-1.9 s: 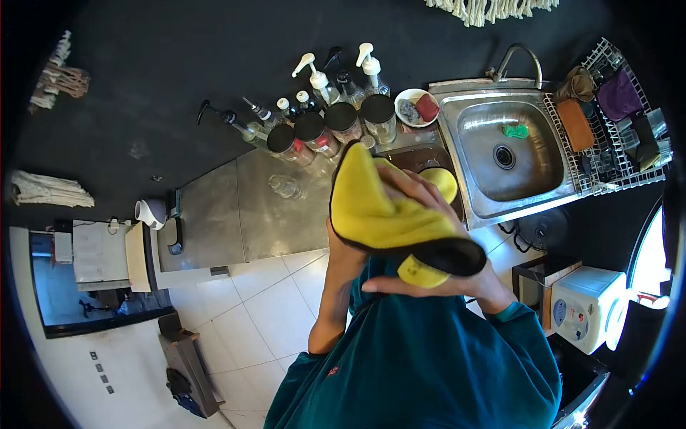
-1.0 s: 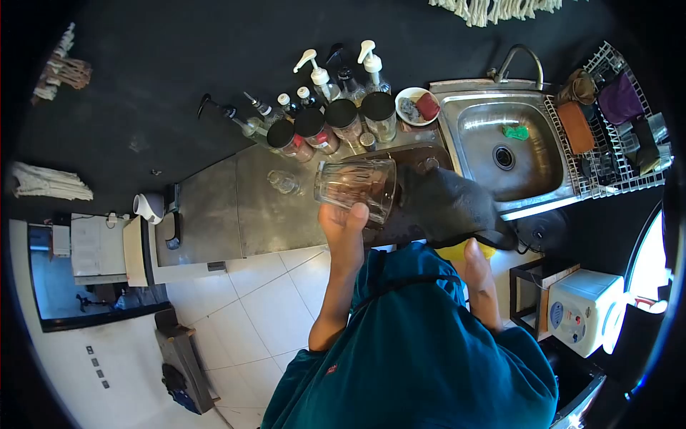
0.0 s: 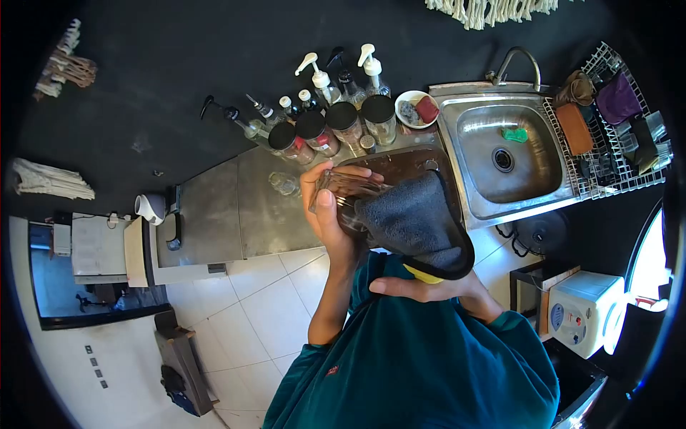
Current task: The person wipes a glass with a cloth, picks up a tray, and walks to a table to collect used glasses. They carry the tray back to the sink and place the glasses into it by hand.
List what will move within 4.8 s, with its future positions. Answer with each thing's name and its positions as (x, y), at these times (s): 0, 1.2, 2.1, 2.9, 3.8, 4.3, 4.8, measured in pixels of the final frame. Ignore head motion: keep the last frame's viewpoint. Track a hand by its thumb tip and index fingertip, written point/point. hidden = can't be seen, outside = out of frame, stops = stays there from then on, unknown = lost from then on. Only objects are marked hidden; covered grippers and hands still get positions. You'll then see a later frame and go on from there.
yellow and gray cloth: (418, 225) (409, 215) (395, 219) (403, 185) (385, 217) (383, 234) (346, 201)
faceted clear glass: (352, 199) (351, 222) (355, 224) (365, 218) (334, 198) (309, 202) hidden
left hand: (312, 192)/(331, 160) (296, 207)/(333, 185) (317, 243)/(333, 206) (360, 216)/(363, 181) (318, 218)/(307, 179) (285, 213)/(287, 181) (348, 209)/(356, 186)
right hand: (378, 288)/(376, 237) (387, 229)/(391, 208) (364, 247)/(365, 216) (370, 196)/(373, 186) (364, 273)/(350, 230) (392, 303)/(380, 264) (371, 270)/(355, 215)

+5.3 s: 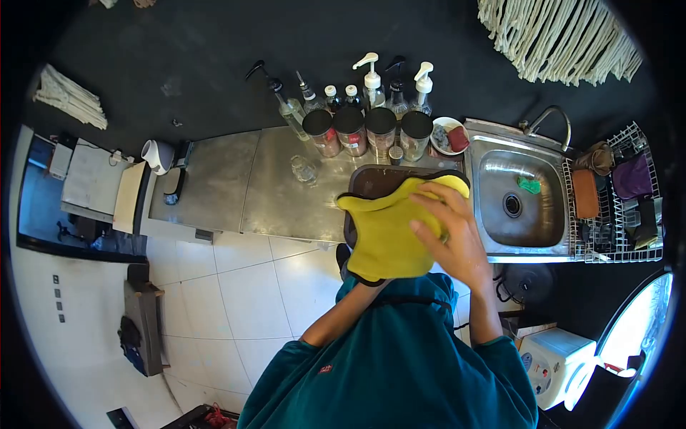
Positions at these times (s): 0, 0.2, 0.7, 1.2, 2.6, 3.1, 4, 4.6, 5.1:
yellow and gray cloth: (394, 231) (409, 240) (417, 233) (418, 221) (414, 227) (416, 229) (433, 227) (422, 232) (417, 218)
left hand: (391, 224)/(403, 204) (418, 234)/(422, 207) (423, 242)/(424, 213) (407, 226)/(395, 195) (402, 216)/(405, 217) (412, 251)/(409, 236) (424, 230)/(427, 213) (418, 230)/(419, 226) (425, 232)/(414, 210)
right hand: (419, 229)/(416, 201) (428, 216)/(438, 182) (435, 224)/(433, 207) (422, 224)/(442, 205) (407, 242)/(405, 237) (416, 246)/(407, 235) (431, 224)/(423, 229) (419, 240)/(416, 235) (439, 206)/(423, 214)

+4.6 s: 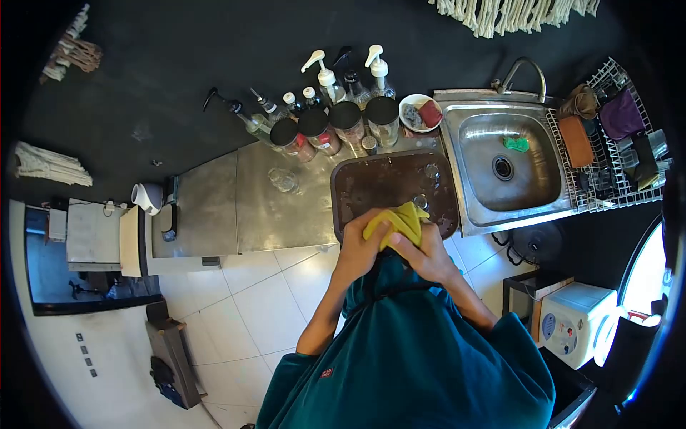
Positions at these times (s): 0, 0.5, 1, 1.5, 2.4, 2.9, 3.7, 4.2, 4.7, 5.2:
yellow and gray cloth: (397, 224) (385, 213) (388, 217) (392, 238) (391, 214) (387, 218) (415, 194) (409, 198) (439, 194) (409, 194)
faceted clear glass: hidden hidden hidden hidden (386, 255) (368, 242) (376, 222) stops
left hand: (391, 223)/(394, 217) (395, 226)/(378, 206) (359, 195)/(365, 196) (384, 218)/(397, 225) (383, 238)/(392, 210) (342, 194)/(365, 209) (392, 242)/(371, 199) (391, 241)/(369, 196) (381, 237)/(363, 194) (379, 237)/(368, 196)
right hand: (392, 234)/(391, 228) (405, 195)/(392, 206) (379, 234)/(376, 222) (381, 241)/(386, 235) (395, 227)/(390, 227) (380, 230)/(372, 217) (417, 188)/(406, 175) (402, 197)/(395, 186) (396, 234)/(394, 220) (381, 212)/(385, 197)

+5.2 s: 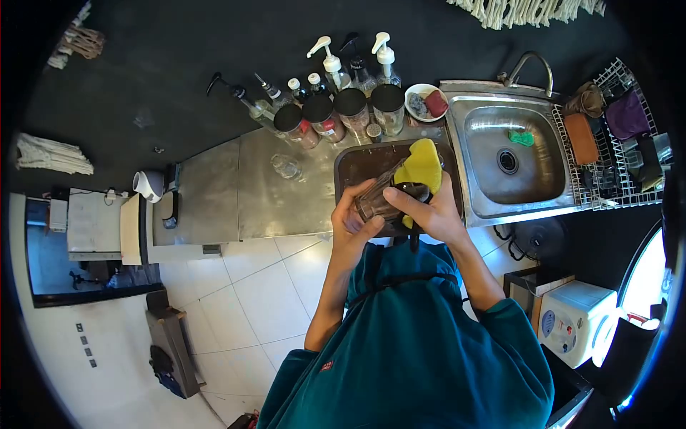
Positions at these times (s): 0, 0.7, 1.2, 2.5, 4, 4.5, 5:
yellow and gray cloth: (416, 178) (432, 167) (459, 173) (430, 204) (437, 152) (470, 150) (415, 202)
faceted clear glass: (378, 203) (395, 199) (394, 185) (377, 175) (402, 195) (390, 179) (369, 171)
left hand: (384, 221)/(373, 180) (382, 215)/(376, 177) (359, 166)/(380, 146) (346, 162)/(362, 136) (391, 161)/(406, 150) (368, 151)/(388, 138) (351, 179)/(342, 164)
right hand: (388, 195)/(391, 181) (400, 182)/(405, 172) (422, 196)/(421, 184) (400, 252)/(400, 228) (415, 170)/(409, 140) (458, 175)/(452, 143) (401, 214)/(400, 194)

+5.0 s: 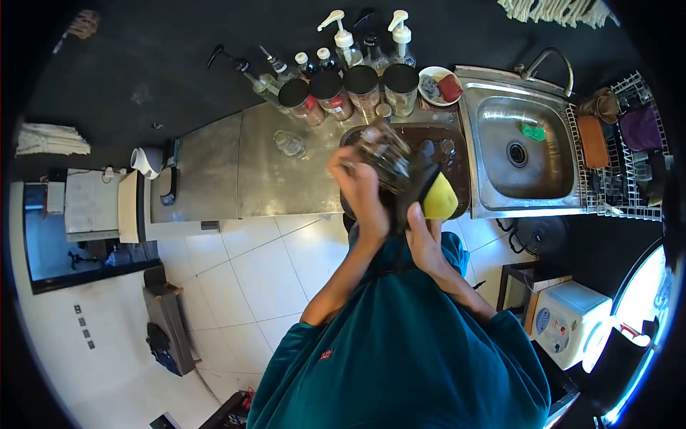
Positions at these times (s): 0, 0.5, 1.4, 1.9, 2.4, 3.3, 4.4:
yellow and gray cloth: (430, 193) (393, 171) (323, 178) (375, 211) (354, 200) (322, 213) (424, 205)
faceted clear glass: (384, 157) (359, 188) (297, 180) (311, 137) (339, 192) (255, 138) (282, 138)
left hand: (364, 165)/(354, 147) (361, 180)/(354, 162) (284, 167)/(292, 161) (324, 143)/(314, 126) (335, 196)/(341, 186) (265, 140)/(254, 132) (354, 158)/(335, 133)
right hand: (415, 205)/(414, 182) (386, 200)/(383, 180) (332, 163)/(325, 173) (388, 210)/(387, 213) (344, 198)/(356, 193) (324, 211)/(324, 216) (431, 205)/(426, 211)

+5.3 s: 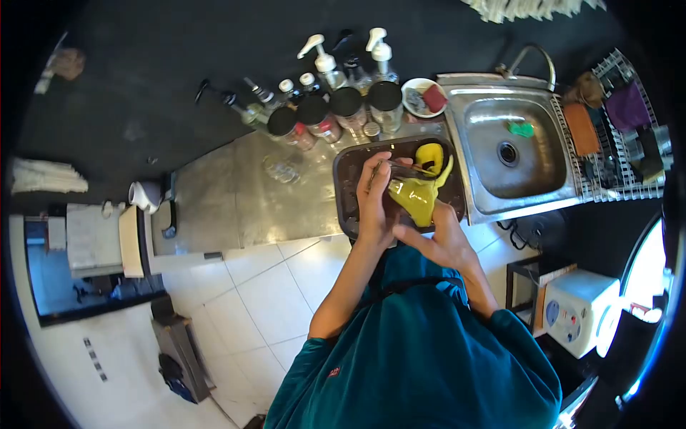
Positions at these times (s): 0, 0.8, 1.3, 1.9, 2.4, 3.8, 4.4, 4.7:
yellow and gray cloth: (421, 188) (447, 201) (444, 208) (435, 223) (428, 235) (431, 147) (426, 191) (417, 235)
smooth clear glass: (403, 191) (422, 186) (422, 200) (409, 207) (397, 216) hidden (354, 168) (371, 184)
left hand: (387, 168)/(391, 154) (388, 175)/(409, 150) (402, 212)/(404, 139) (384, 222)/(384, 130) (350, 254)/(391, 129) (353, 178)/(372, 137) (301, 169)/(354, 130) (300, 194)/(365, 141)
right hand: (401, 229)/(407, 197) (440, 272)/(426, 192) (475, 257)/(431, 188) (475, 296)/(419, 200) (484, 316)/(405, 232) (413, 235)/(417, 208) (409, 231)/(413, 220) (410, 271)/(399, 229)

